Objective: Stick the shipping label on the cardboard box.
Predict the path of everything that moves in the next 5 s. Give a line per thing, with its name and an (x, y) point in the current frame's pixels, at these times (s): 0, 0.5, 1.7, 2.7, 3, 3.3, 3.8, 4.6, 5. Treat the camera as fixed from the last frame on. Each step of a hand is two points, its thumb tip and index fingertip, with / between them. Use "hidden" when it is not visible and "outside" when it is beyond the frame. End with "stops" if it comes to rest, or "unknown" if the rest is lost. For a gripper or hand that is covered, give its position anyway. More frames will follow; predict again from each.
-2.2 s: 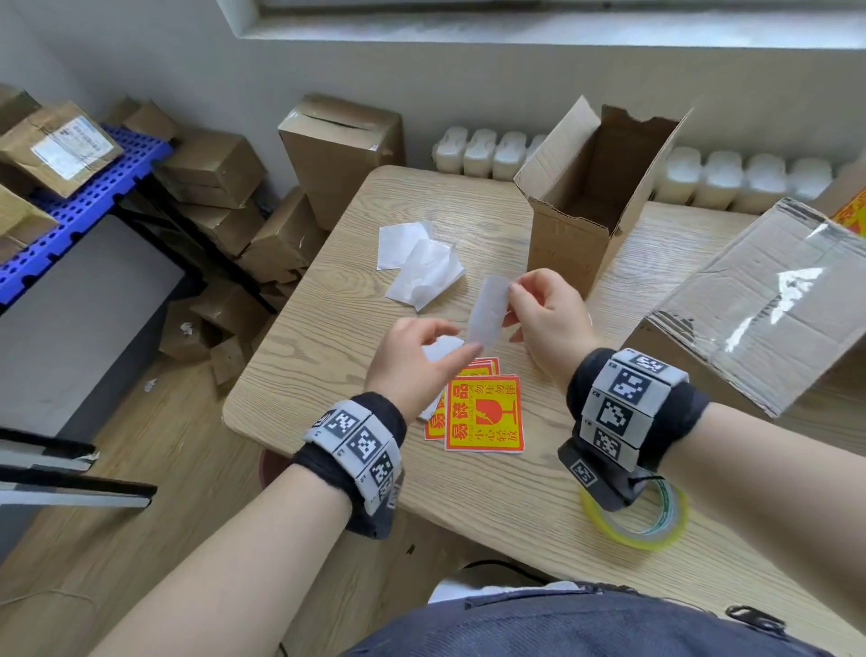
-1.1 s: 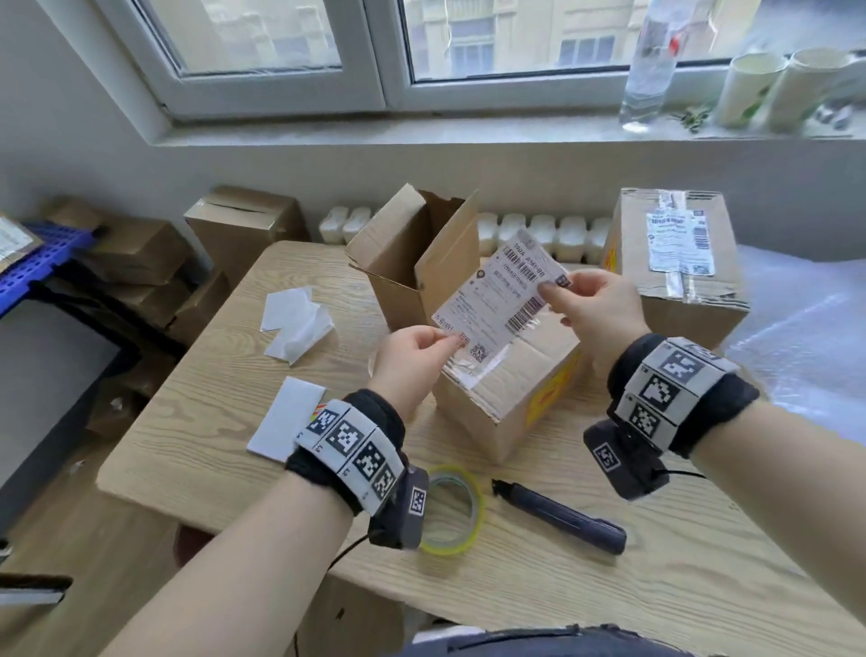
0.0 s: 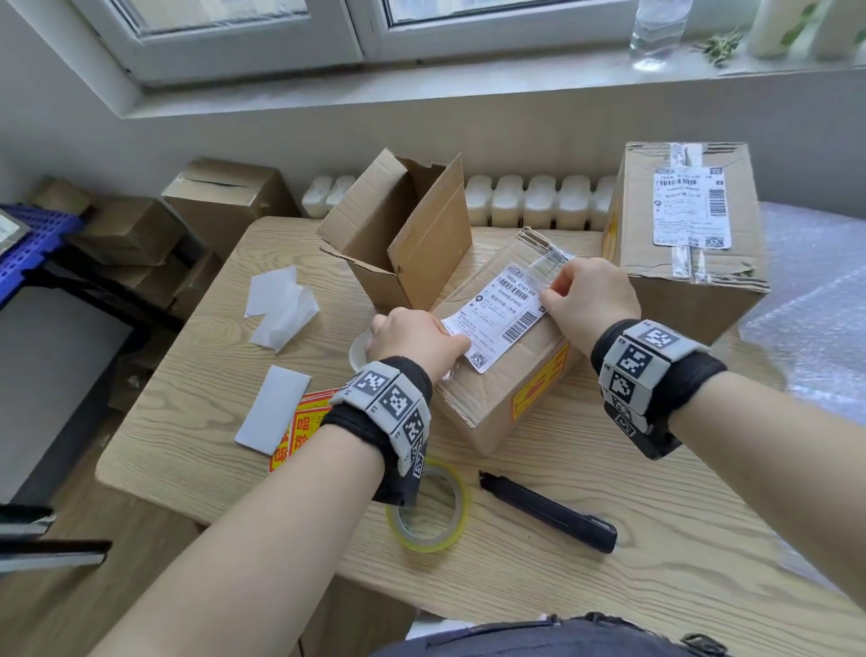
white shipping label: (497, 316) (495, 317) (489, 316) (493, 314) (494, 314) (493, 313) (514, 211) stops
sealed cardboard box: (506, 345) (506, 345) (506, 345) (506, 345) (506, 345) (506, 345) (506, 345) (502, 341) (506, 288)
left hand: (459, 336)/(450, 351) (470, 337)/(441, 342) (476, 382)/(455, 328) (482, 389)/(484, 343) (486, 409)/(470, 348) (480, 405)/(458, 348) (478, 407)/(440, 340) (484, 422)/(420, 338) (512, 337)/(438, 282)
right hand: (544, 280)/(553, 289) (543, 286)/(558, 286) (492, 332)/(509, 279) (518, 335)/(536, 282) (482, 373)/(482, 320) (481, 371)/(488, 317) (471, 400)/(466, 344) (487, 375)/(510, 315) (541, 303)/(563, 250)

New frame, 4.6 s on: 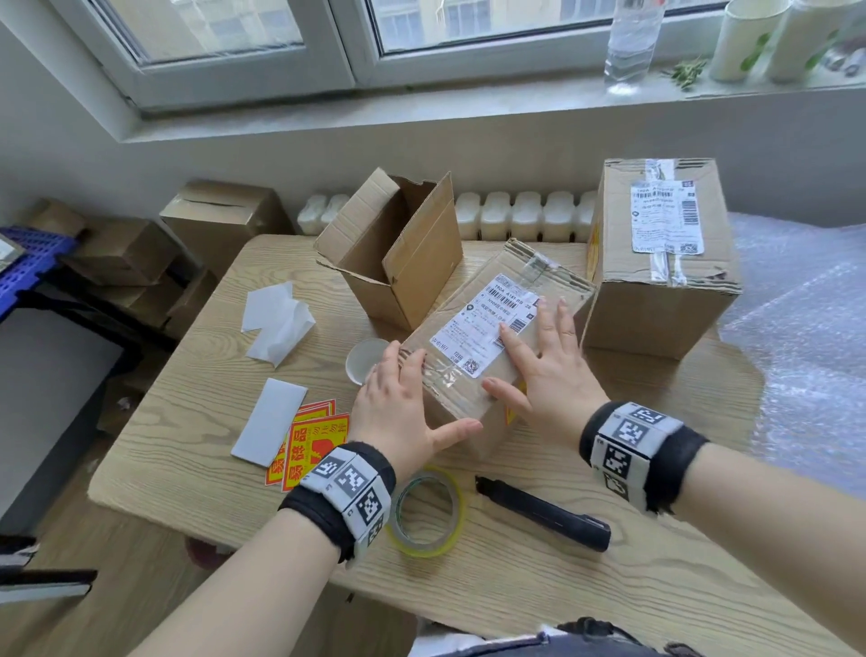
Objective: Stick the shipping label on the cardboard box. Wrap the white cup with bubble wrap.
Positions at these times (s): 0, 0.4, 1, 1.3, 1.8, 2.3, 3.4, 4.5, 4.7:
sealed cardboard box: (494, 345) (497, 294) (511, 249) stops
bubble wrap sheet: (812, 406) (812, 406) (812, 406) (812, 406) (812, 406) (812, 406) (812, 406) outside outside
left hand: (479, 422)/(415, 344) (503, 340)/(432, 291) (517, 283)/(452, 244) (517, 282)/(456, 245) (438, 329)/(413, 304) (354, 409)/(346, 384) (563, 398)/(565, 357) (815, 487)/(778, 448) (816, 485)/(773, 449)
right hand: (480, 377)/(501, 320) (530, 307)/(549, 257) (586, 318)/(594, 270) (587, 307)/(595, 252) (508, 344)/(504, 307) (438, 405)/(438, 381) (697, 472)/(698, 457) outside outside

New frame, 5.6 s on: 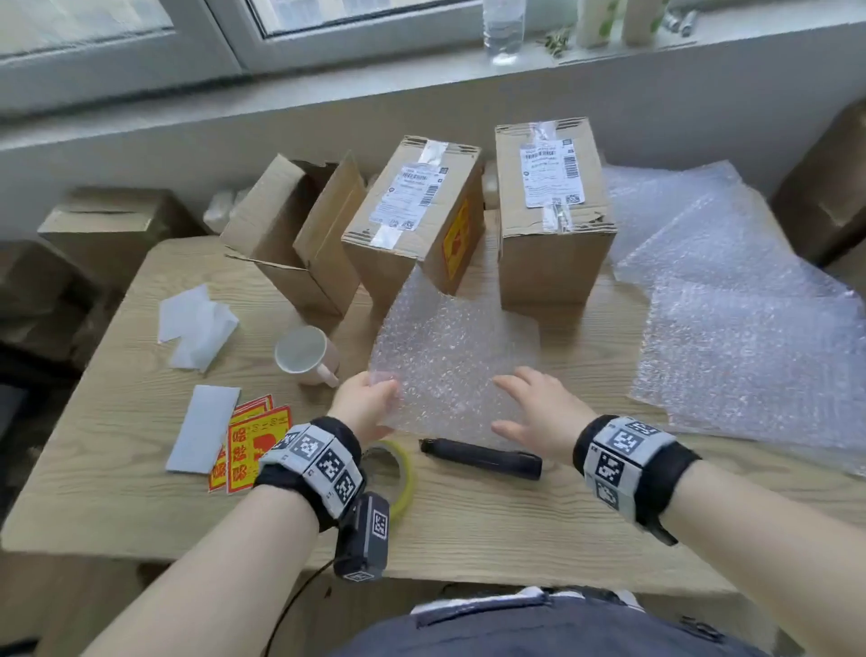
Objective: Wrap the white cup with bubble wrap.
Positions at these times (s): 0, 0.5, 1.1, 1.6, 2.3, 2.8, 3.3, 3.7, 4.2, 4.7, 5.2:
bubble wrap sheet: (449, 363) (417, 393) (422, 430) (426, 396) (443, 396) (451, 382) (425, 369) (430, 368) (408, 361) stops
white cup: (306, 355) (306, 355) (298, 356) (371, 331) (417, 369) (417, 369) (417, 369) (415, 369) (408, 382) (396, 374) (405, 374)
left hand: (396, 387)/(404, 376) (345, 409)/(331, 369) (321, 421)/(324, 408) (316, 399)/(325, 394) (360, 375)/(369, 365) (400, 367)/(405, 353) (414, 410)/(424, 377) (421, 416)/(424, 375) (412, 431)/(411, 394) (390, 404)/(393, 401) (402, 401)/(416, 391)
right hand: (488, 420)/(492, 372) (387, 389)/(393, 358) (308, 374)/(285, 338) (367, 357)/(370, 294) (424, 367)/(453, 323) (472, 381)/(468, 345) (432, 406)/(431, 384) (449, 377)/(454, 371) (405, 440)/(411, 419) (431, 360)/(447, 343) (417, 365)/(415, 366)

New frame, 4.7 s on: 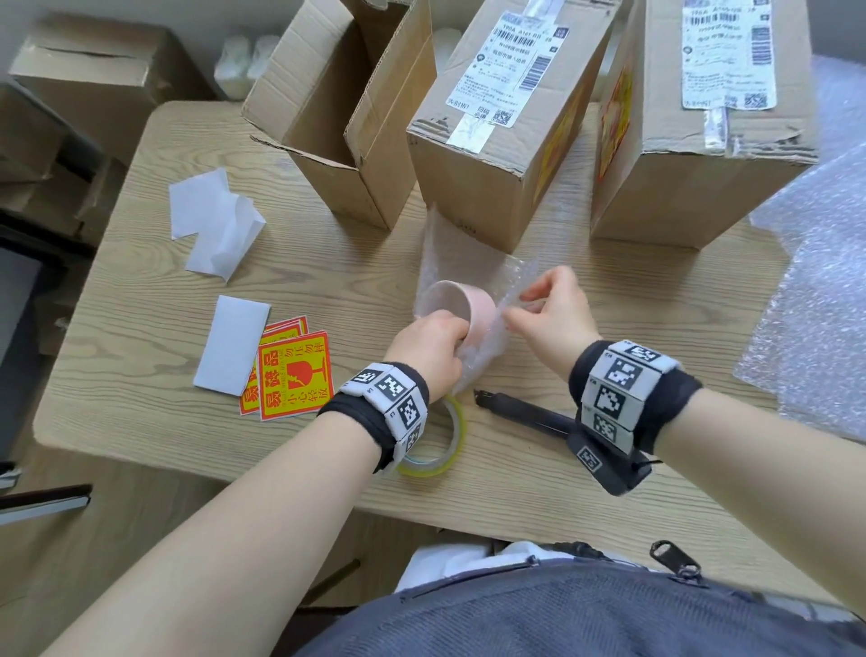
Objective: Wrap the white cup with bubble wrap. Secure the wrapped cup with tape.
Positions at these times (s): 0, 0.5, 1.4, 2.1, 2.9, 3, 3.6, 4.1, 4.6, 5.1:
bubble wrap sheet: (471, 295) (471, 296) (479, 299) (478, 331) (468, 347) (472, 346) (475, 345) (455, 339) (465, 323) (494, 348)
white cup: (457, 316) (465, 314) (474, 317) (476, 334) (467, 341) (470, 339) (475, 335) stops
yellowish tape roll: (426, 433) (426, 433) (426, 433) (426, 433) (426, 433) (426, 433) (426, 433) (426, 433) (420, 430) (388, 386)
left hand: (449, 352)/(455, 350) (464, 350)/(478, 337) (499, 342)/(495, 318) (474, 359)/(482, 355) (475, 368)/(426, 309) (476, 366)/(441, 318) (472, 359)/(458, 353) (388, 364)/(399, 348) (416, 469)/(420, 446) (356, 386)/(364, 389)
right hand: (507, 307)/(530, 288) (491, 313)/(487, 313) (503, 337)/(491, 326) (510, 299)/(490, 297) (501, 335)/(484, 312) (508, 359)/(489, 335) (471, 369)/(472, 313) (467, 366)/(480, 323) (473, 406)/(477, 360) (424, 359)/(427, 346)

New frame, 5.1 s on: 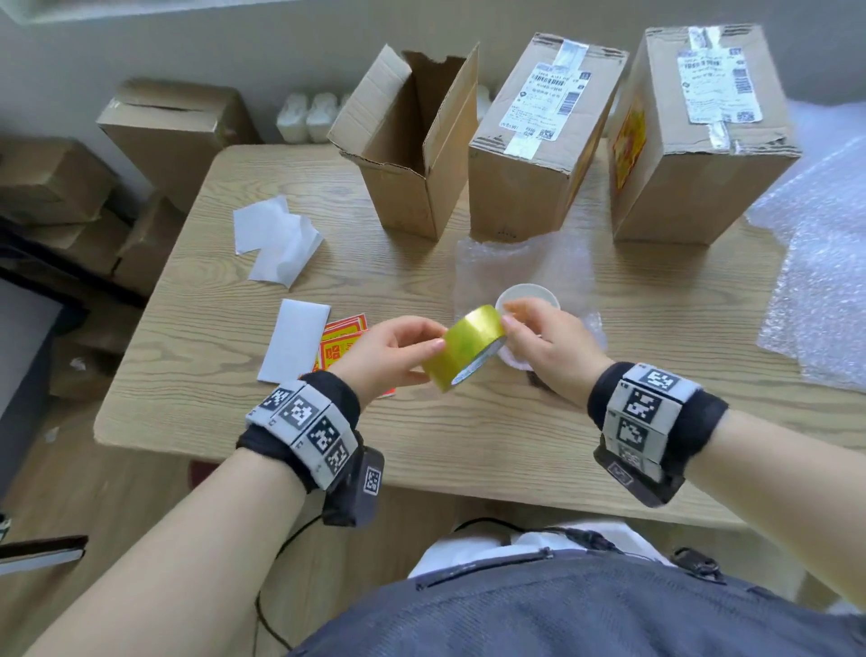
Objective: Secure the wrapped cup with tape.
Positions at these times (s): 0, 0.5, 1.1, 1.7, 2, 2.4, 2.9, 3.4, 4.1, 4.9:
bubble wrap sheet: (525, 287) (525, 287) (525, 287) (525, 287) (525, 287) (525, 287) (525, 287) (538, 288) (527, 290) (541, 278)
yellowish tape roll: (465, 348) (449, 311) (478, 314) (487, 292) (503, 340) (579, 344) (565, 331) (550, 369) (554, 374) (552, 376)
left hand: (442, 343)/(453, 341) (426, 303)/(429, 309) (463, 328)/(451, 331) (494, 268)/(471, 299) (523, 282)/(526, 263) (564, 310)/(556, 314) (560, 260)/(576, 265) (529, 309)/(550, 315) (546, 336)/(560, 343) (545, 322)/(552, 338)
right hand: (500, 319)/(496, 314) (496, 270)/(484, 285) (507, 267)/(511, 274) (573, 214)/(588, 220) (579, 224)/(589, 206) (574, 264)/(582, 231) (600, 215)/(599, 195) (580, 329)/(576, 334) (535, 294)/(540, 293) (545, 309)/(556, 307)

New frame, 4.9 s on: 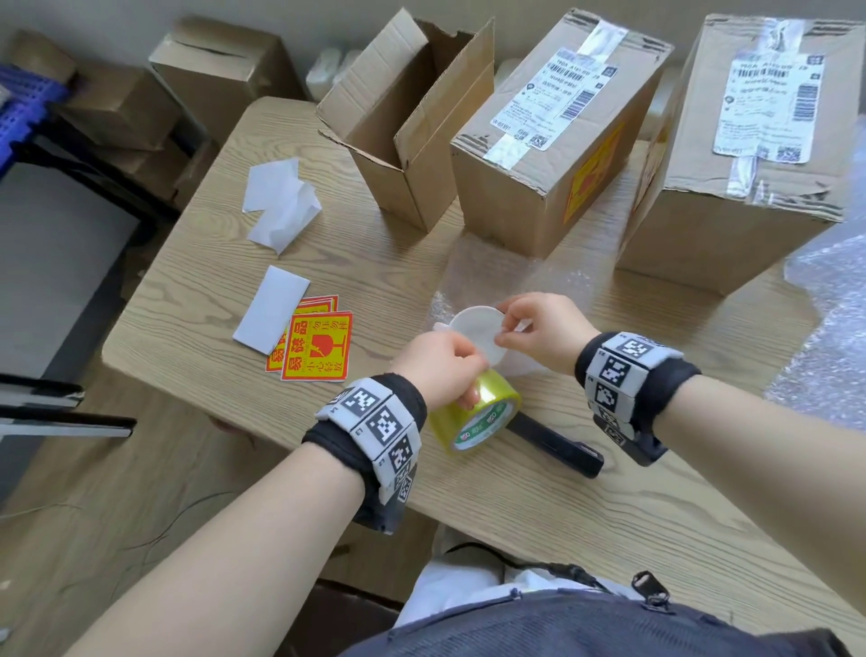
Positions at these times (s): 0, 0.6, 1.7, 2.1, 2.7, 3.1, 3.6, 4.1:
bubble wrap sheet: (503, 301) (501, 312) (500, 323) (498, 321) (496, 322) (487, 327) (478, 352) (472, 350)
yellowish tape roll: (475, 410) (473, 406) (473, 414) (492, 404) (513, 397) (499, 399) (477, 438) (479, 441)
left hand: (481, 353)/(486, 372) (477, 339)/(469, 367) (482, 353)/(481, 379) (480, 341)/(497, 356) (487, 344)/(486, 345) (493, 358)/(500, 354) (472, 376)/(489, 375) (479, 369)/(491, 373)
right hand: (494, 337)/(505, 337) (473, 294)/(481, 277) (520, 344)/(488, 335) (490, 320)/(492, 345) (496, 321)/(498, 327) (494, 324)/(498, 330) (486, 322)/(493, 330) (486, 355)/(491, 360)

